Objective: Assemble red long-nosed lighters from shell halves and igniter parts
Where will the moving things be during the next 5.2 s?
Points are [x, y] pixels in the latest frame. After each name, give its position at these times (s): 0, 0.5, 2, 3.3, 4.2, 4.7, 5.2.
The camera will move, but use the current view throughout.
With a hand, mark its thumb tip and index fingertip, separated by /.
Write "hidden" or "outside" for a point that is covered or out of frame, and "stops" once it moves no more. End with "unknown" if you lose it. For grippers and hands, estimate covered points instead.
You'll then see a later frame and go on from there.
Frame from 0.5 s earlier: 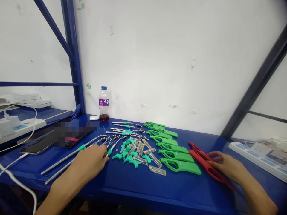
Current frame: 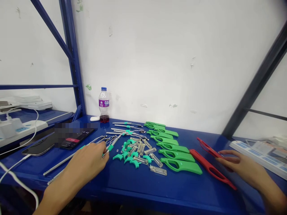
red lighter shell half (inner side with slots): hidden hidden [151, 182] [147, 180] [144, 178] [152, 179] [152, 179]
red lighter shell half (smooth cover): hidden hidden [151, 180] [148, 179] [145, 167] [214, 145] [225, 169]
metal nozzle tube with teal collar and igniter wires: [110, 148] [112, 136] [119, 141] [120, 143] [122, 144] [127, 151] [130, 155]
left hand: [104, 151]/[103, 156] [107, 141]/[105, 142] [115, 147]/[112, 148] [117, 149]/[113, 152] [118, 150]/[114, 153] [121, 155]/[118, 158] [124, 158]/[122, 161]

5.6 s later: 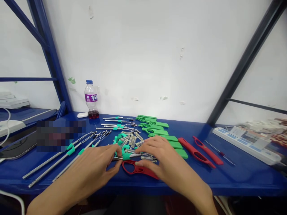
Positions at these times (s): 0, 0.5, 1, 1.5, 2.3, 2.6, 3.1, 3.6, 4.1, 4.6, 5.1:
red lighter shell half (inner side with slots): [140, 169] [140, 169] [140, 169] [138, 167] [151, 174] [151, 174] [151, 174] [153, 173] [155, 175] [155, 177] [153, 174]
metal nozzle tube with teal collar and igniter wires: [126, 156] [128, 155] [116, 141] [120, 148] [122, 167] [123, 170] [127, 167] [130, 160] [134, 170] stops
left hand: [117, 159]/[118, 161] [130, 157]/[135, 150] [112, 140]/[118, 142] [112, 150]/[117, 151] [117, 166]/[120, 174] [122, 169]/[125, 174] [121, 164]/[126, 172] [125, 161]/[131, 166] [129, 168]/[135, 175] [123, 168]/[135, 177] [125, 167]/[132, 176]
right hand: [136, 165]/[134, 155] [143, 150]/[139, 152] [159, 140]/[155, 137] [147, 177]/[142, 180] [160, 184]/[160, 174] [160, 182]/[159, 174] [158, 182]/[155, 172] [154, 167]/[157, 170] [161, 170]/[157, 170] [162, 181]/[159, 175] [160, 182]/[161, 176]

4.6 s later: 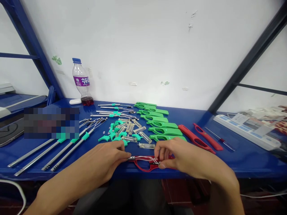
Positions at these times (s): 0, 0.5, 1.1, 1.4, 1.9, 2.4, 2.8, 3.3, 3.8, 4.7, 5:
red lighter shell half (inner side with slots): [152, 163] [151, 161] [150, 155] [149, 155] [149, 155] [149, 156] [147, 157] [151, 158] stops
metal nozzle tube with teal collar and igniter wires: [131, 158] [130, 156] [124, 152] [115, 152] [114, 153] [112, 153] [89, 154] [91, 155] [95, 155] [96, 152] [98, 151]
teal plastic trigger: hidden hidden [124, 143] [124, 143] [124, 142] [123, 138] [139, 151] [142, 157] [145, 158] [145, 156] [145, 156]
left hand: [119, 156]/[132, 163] [121, 154]/[129, 162] [122, 146]/[127, 147] [119, 138]/[121, 141] [119, 139]/[120, 142] [118, 136]/[116, 140] [133, 151]/[131, 156] [134, 155]/[133, 158] [137, 155]/[136, 158] [132, 150]/[135, 155] [129, 150]/[136, 155]
right hand: [160, 167]/[157, 161] [157, 168]/[159, 163] [155, 161]/[154, 158] [151, 158]/[154, 158] [151, 154]/[153, 157] [153, 151]/[154, 156] [149, 157]/[152, 159] [151, 152]/[152, 158] [149, 157]/[151, 159] [150, 159]/[152, 161] [150, 158]/[153, 162]

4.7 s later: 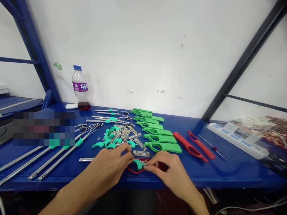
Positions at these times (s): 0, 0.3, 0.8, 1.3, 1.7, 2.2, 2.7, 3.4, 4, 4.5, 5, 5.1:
metal nozzle tube with teal collar and igniter wires: [89, 159] [91, 158] [92, 159] [100, 158] [100, 158] [101, 157] [102, 157] [103, 156] stops
left hand: [126, 158]/[129, 163] [124, 158]/[130, 163] [128, 160]/[133, 164] [126, 161]/[135, 166] [124, 162]/[135, 165] [123, 162]/[139, 163] [122, 162]/[138, 161] [122, 161]/[136, 163] [121, 161]/[137, 161] [124, 161]/[139, 161] stops
right hand: [144, 167]/[146, 170] [144, 166]/[147, 171] [144, 167]/[147, 169] [144, 166]/[149, 171] [146, 166]/[148, 172] [144, 167]/[146, 169] [144, 167]/[145, 168] [145, 167]/[146, 169] [146, 168]/[146, 168] [148, 165]/[147, 171] [156, 161]/[155, 172] [155, 163]/[153, 172]

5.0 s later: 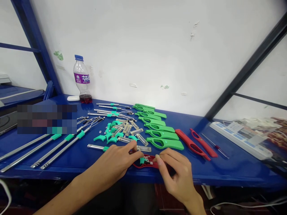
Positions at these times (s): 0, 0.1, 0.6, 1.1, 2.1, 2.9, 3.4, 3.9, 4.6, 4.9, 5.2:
metal nozzle tube with teal collar and igniter wires: [106, 149] [106, 148] [106, 148] [106, 148] [92, 145] [96, 149] stops
left hand: [126, 155]/[142, 156] [126, 155]/[141, 156] [126, 155]/[141, 158] [126, 155]/[142, 158] [131, 151]/[134, 153] [133, 157]/[138, 158] stops
right hand: [158, 157]/[156, 167] [157, 158]/[155, 167] [156, 161]/[159, 176] [156, 164]/[158, 178] [150, 156]/[149, 153] [150, 157]/[147, 158] [149, 158]/[147, 158] [150, 155]/[150, 160] [154, 153]/[152, 157] stops

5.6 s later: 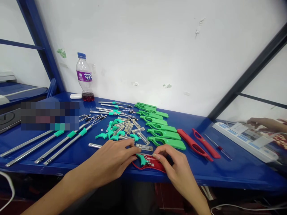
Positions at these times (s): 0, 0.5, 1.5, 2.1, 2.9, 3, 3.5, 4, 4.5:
metal nozzle tube with teal collar and igniter wires: [98, 146] [99, 146] [99, 146] [99, 146] [127, 153] [127, 153] [130, 155] [119, 150] [121, 150]
left hand: [134, 155]/[141, 154] [134, 155]/[140, 156] [133, 155]/[140, 155] [133, 155]/[140, 157] [127, 153]/[133, 156] [128, 153]/[132, 157] stops
right hand: [156, 153]/[154, 157] [156, 153]/[154, 158] [153, 160]/[151, 168] [155, 158]/[154, 171] [149, 164]/[151, 166] stops

